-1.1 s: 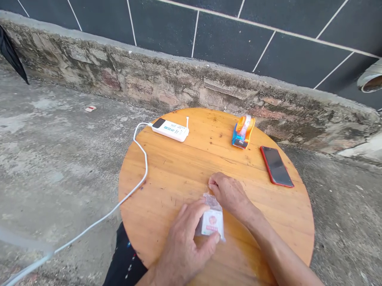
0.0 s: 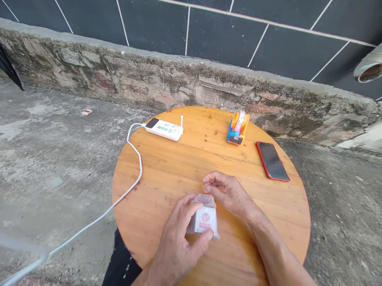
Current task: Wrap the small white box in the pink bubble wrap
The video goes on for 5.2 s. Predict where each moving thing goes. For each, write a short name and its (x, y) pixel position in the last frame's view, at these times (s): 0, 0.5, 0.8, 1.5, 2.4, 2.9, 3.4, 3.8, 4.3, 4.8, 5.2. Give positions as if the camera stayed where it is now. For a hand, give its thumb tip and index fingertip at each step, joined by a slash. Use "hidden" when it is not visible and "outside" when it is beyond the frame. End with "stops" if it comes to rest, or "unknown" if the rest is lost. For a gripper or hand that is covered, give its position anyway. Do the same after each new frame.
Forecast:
left hand: (201, 228)/(202, 206) (201, 226)/(204, 207) (201, 227)/(203, 207) (204, 228)/(203, 205) (203, 223)/(202, 199) (202, 223)/(201, 200) (204, 222)/(202, 199) (203, 221)/(198, 196) (203, 222)/(201, 199) stops
right hand: (207, 187)/(204, 185) (208, 188)/(203, 185) (207, 188)/(203, 186) (212, 202)/(205, 201) (213, 212)/(208, 218) (225, 203)/(215, 186) (217, 226)/(207, 190) (217, 224)/(205, 197) (218, 230)/(207, 198) (212, 231)/(200, 201) (213, 229)/(202, 201)

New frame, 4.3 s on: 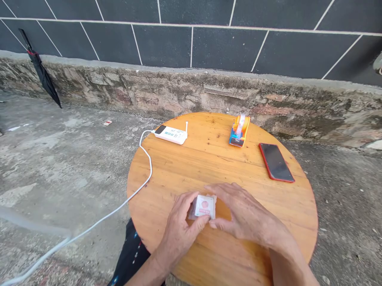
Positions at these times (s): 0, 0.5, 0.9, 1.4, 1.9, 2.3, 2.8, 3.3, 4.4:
small white box with red logo: (204, 207) (203, 208) (203, 207) (204, 207) (204, 207) (205, 209) (205, 208) (214, 198) (213, 198)
pink bubble wrap sheet: (203, 207) (202, 208) (202, 207) (203, 207) (202, 208) (204, 210) (205, 210) (213, 200) (213, 200)
left hand: (203, 215)/(201, 194) (205, 215)/(202, 194) (205, 214)/(201, 193) (204, 215)/(200, 194) (204, 215)/(200, 193) (201, 222)/(196, 193) (199, 222)/(196, 190) (208, 210)/(206, 182) (205, 208)/(206, 182)
right hand: (214, 221)/(204, 192) (209, 221)/(198, 194) (209, 218)/(200, 194) (215, 220)/(208, 188) (215, 220)/(208, 184) (222, 207)/(213, 182) (220, 200)/(212, 186) (226, 190)/(219, 181) (227, 186)/(219, 179)

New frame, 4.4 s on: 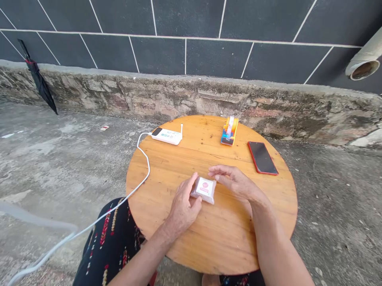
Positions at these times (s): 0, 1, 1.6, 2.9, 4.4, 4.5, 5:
left hand: (197, 198)/(197, 175) (198, 196)/(196, 175) (198, 199)/(196, 174) (198, 196)/(196, 173) (178, 186)/(177, 169) (174, 182)/(174, 169) (177, 182)/(177, 171)
right hand: (215, 177)/(209, 172) (211, 179)/(204, 176) (216, 179)/(208, 177) (206, 196)/(211, 175) (224, 190)/(224, 174) (230, 184)/(227, 175) (229, 183)/(229, 176)

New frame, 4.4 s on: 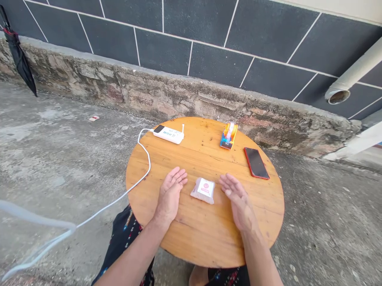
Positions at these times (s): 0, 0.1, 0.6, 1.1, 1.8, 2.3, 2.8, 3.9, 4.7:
left hand: (183, 184)/(181, 168) (179, 180)/(178, 167) (182, 180)/(181, 170) (190, 185)/(188, 170) (199, 192)/(200, 175) (199, 194)/(198, 174) (199, 196)/(197, 174) (191, 185)/(189, 174) (189, 185)/(189, 175)
right hand: (227, 189)/(226, 175) (231, 185)/(228, 177) (231, 184)/(230, 178) (223, 188)/(224, 176) (206, 196)/(210, 176) (207, 197)/(211, 176) (210, 197)/(216, 174) (222, 188)/(220, 176) (223, 187)/(222, 177)

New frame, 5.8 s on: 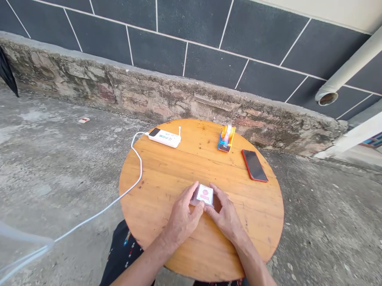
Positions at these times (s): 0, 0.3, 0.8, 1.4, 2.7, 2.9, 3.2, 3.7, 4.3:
left hand: (201, 202)/(199, 181) (196, 200)/(193, 180) (188, 192)/(191, 184) (192, 192)/(196, 187) (196, 197)/(198, 189) (196, 197)/(199, 189) (196, 198)/(199, 189) (196, 198)/(199, 188) (194, 203)/(196, 181)
right hand: (205, 204)/(211, 184) (214, 203)/(217, 183) (219, 196)/(216, 190) (218, 188)/(219, 190) (206, 183)/(205, 187) (206, 183)/(205, 187) (205, 183)/(205, 187) (206, 178)/(207, 182) (211, 169)/(212, 173)

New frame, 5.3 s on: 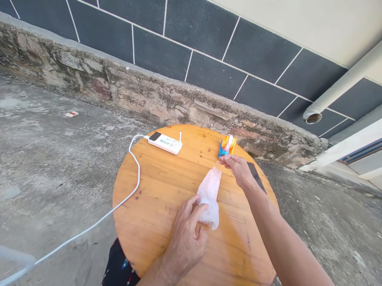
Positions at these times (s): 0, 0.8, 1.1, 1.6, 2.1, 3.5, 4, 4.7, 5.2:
small white box with red logo: (208, 214) (218, 213) (218, 213) (218, 213) (218, 213) (218, 213) (210, 203) (252, 209) (256, 210)
pink bubble wrap sheet: (209, 199) (209, 203) (212, 199) (215, 197) (211, 189) (208, 211) stops
left hand: (196, 232)/(209, 207) (208, 174)/(205, 170) (205, 172)/(202, 169) (216, 187)/(207, 184) (187, 183)/(186, 187) (188, 224)/(180, 231) (192, 230)/(196, 209) (191, 230)/(194, 207) (198, 222)/(203, 199)
right hand: (226, 157)/(223, 162) (219, 182)/(218, 187) (230, 183)/(232, 193) (231, 183)/(232, 192) (233, 182)/(232, 189) (235, 240)/(228, 237) (209, 211)/(210, 190) (254, 216)/(258, 200) (209, 213)/(206, 194)

